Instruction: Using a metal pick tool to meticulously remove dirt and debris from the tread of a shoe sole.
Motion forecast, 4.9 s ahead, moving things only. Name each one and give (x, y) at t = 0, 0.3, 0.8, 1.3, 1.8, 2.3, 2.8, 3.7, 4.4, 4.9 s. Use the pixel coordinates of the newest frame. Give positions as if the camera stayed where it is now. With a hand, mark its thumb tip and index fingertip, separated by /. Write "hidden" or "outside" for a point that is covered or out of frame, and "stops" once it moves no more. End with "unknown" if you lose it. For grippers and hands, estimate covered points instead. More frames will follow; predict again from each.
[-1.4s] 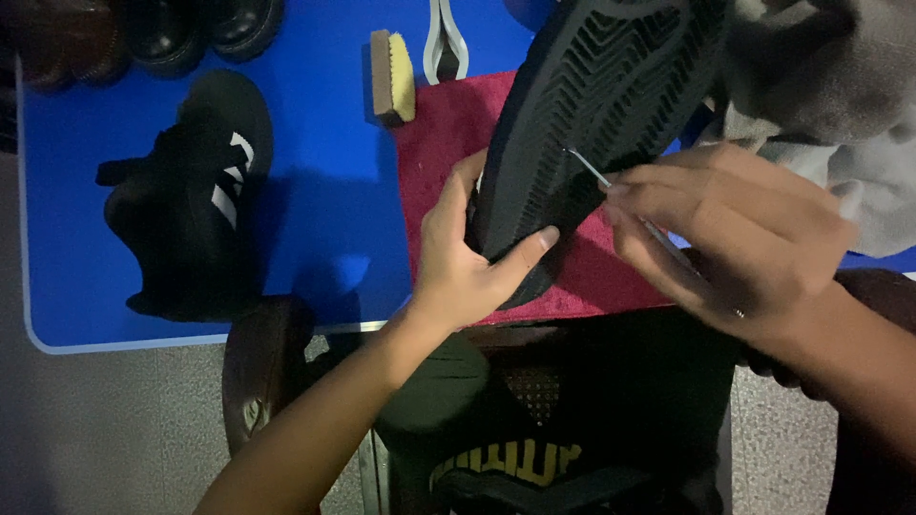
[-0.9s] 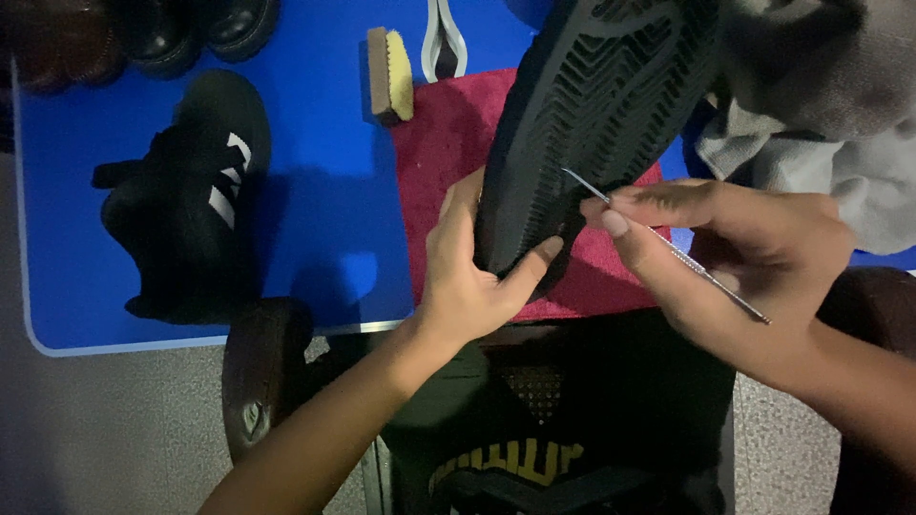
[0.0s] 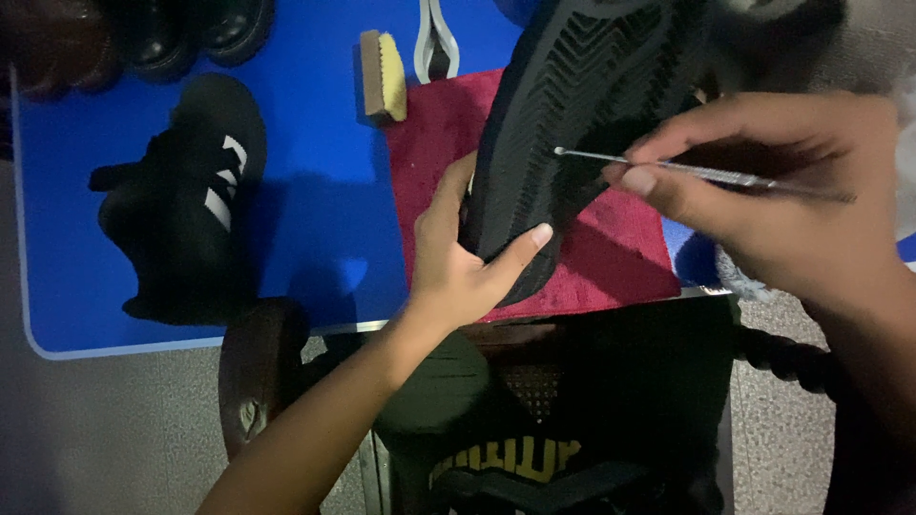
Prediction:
black sneaker with herringbone sole: (577, 122) (543, 113) (509, 117) (507, 112) (501, 112) (492, 112) (475, 111) (499, 110) (515, 112) (512, 112)
thin metal pick tool: (704, 173) (655, 190) (580, 205) (569, 205) (604, 180) (614, 202) (559, 247) (593, 196) (629, 170) (615, 175)
left hand: (540, 229)/(499, 160) (524, 214)/(475, 148) (506, 199)/(462, 141) (496, 191)/(461, 140) (475, 175)/(456, 137) (465, 168)/(458, 135) (450, 157)/(447, 124) (466, 170)/(455, 127) (479, 177)/(463, 133) (477, 178)/(461, 132)
right hand: (623, 171)/(636, 157) (587, 199)/(596, 193) (546, 207)/(547, 220) (550, 203)/(553, 215) (579, 173)/(592, 199) (574, 206)/(578, 188) (529, 261)/(516, 238) (566, 204)/(548, 176) (598, 169)/(578, 153) (584, 172)/(568, 159)

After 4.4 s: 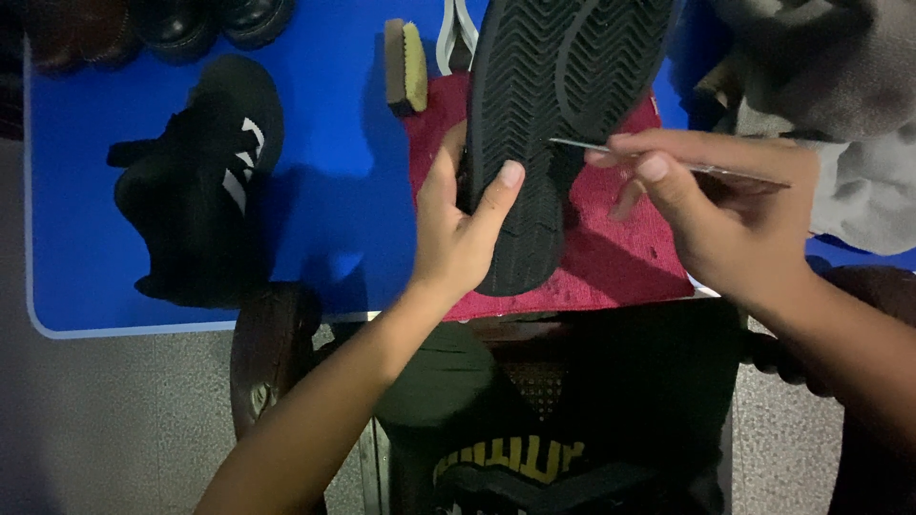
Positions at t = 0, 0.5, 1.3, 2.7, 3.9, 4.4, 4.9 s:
black sneaker with herringbone sole: (551, 103) (548, 103) (552, 104) (562, 106) (561, 114) (571, 116) (568, 116)
thin metal pick tool: (670, 162) (653, 168) (669, 159) (693, 124) (757, 119) (783, 99) (783, 101)
left hand: (512, 167)/(495, 122) (511, 167)/(494, 121) (515, 168)/(497, 120) (522, 172)/(502, 120) (519, 176)/(503, 126) stops
right hand: (640, 159)/(616, 144) (624, 163)/(605, 150) (641, 154)/(611, 145) (675, 105)/(628, 139) (715, 104)/(688, 85) (750, 83)/(704, 89) (756, 77)/(722, 87)

